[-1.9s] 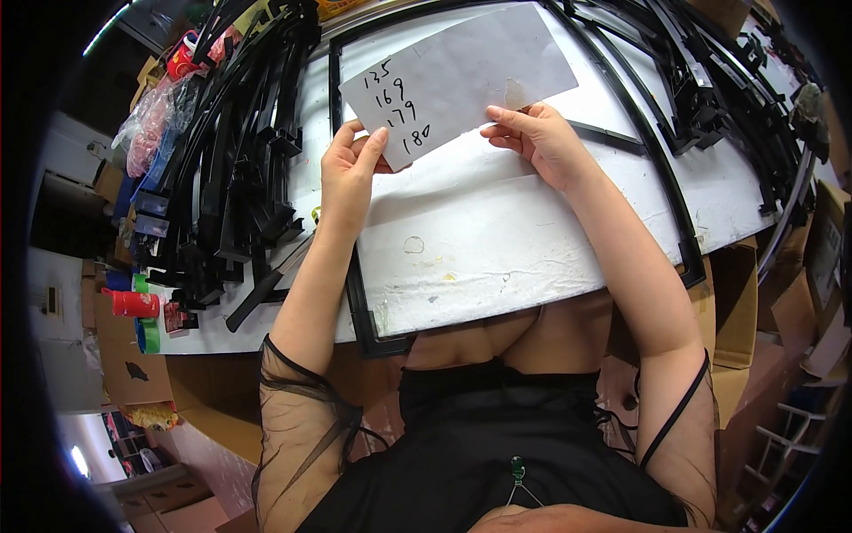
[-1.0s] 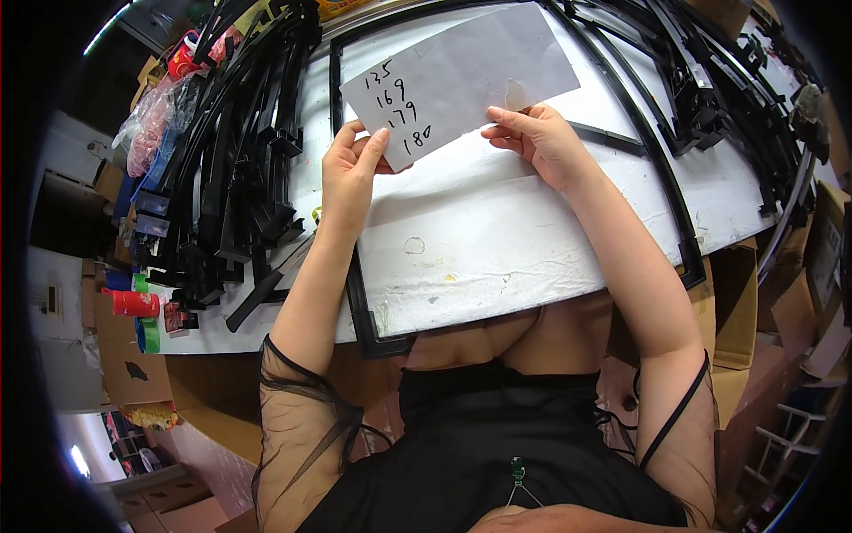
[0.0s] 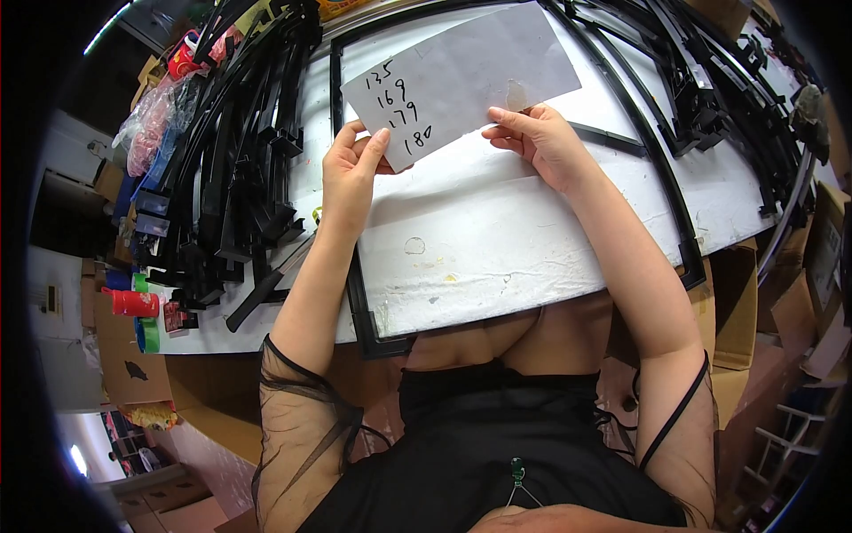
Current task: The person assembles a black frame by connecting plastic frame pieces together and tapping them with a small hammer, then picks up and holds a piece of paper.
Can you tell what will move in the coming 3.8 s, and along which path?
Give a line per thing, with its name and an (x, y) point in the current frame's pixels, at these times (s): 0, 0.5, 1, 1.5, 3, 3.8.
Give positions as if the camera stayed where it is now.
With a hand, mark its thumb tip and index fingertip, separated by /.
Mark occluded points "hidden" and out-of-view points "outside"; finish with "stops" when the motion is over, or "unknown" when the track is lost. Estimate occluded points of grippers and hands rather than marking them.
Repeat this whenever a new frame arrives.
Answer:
right hand: (496, 109)/(491, 116) (496, 109)/(492, 116) (496, 109)/(493, 117) (497, 109)/(493, 115) (474, 114)/(469, 113) (478, 115)/(473, 114)

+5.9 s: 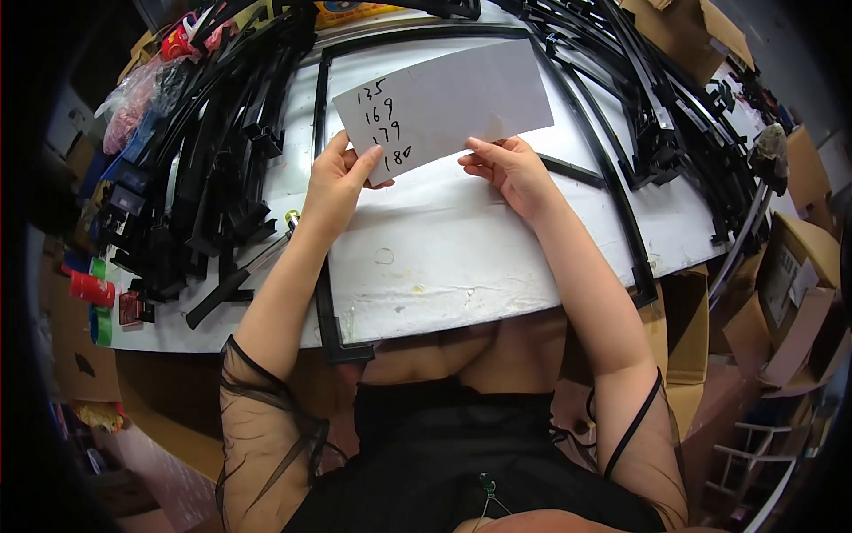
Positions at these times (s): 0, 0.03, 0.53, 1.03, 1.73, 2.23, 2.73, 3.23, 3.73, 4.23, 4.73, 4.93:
grey paper with handwritten numbers: (445, 104) (444, 105) (443, 107) (439, 105) (437, 104) (439, 105) (439, 105) (438, 104) (425, 107) (444, 106) stops
left hand: (378, 150)/(379, 137) (378, 150)/(379, 137) (362, 141)/(376, 137) (353, 144)/(358, 153) (343, 137)/(355, 138) (346, 138)/(356, 139) (348, 137)/(358, 139) (347, 138)/(358, 136) (335, 146)/(346, 138) (364, 141)/(376, 138) (366, 140)/(378, 138) unknown
right hand: (474, 140)/(466, 143) (474, 140)/(466, 143) (472, 141)/(466, 145) (451, 141)/(449, 138) (454, 138)/(449, 136) (455, 137)/(449, 136) (456, 139)/(450, 138) (458, 138)/(452, 136) (441, 139)/(435, 136) (473, 140)/(467, 143) stops

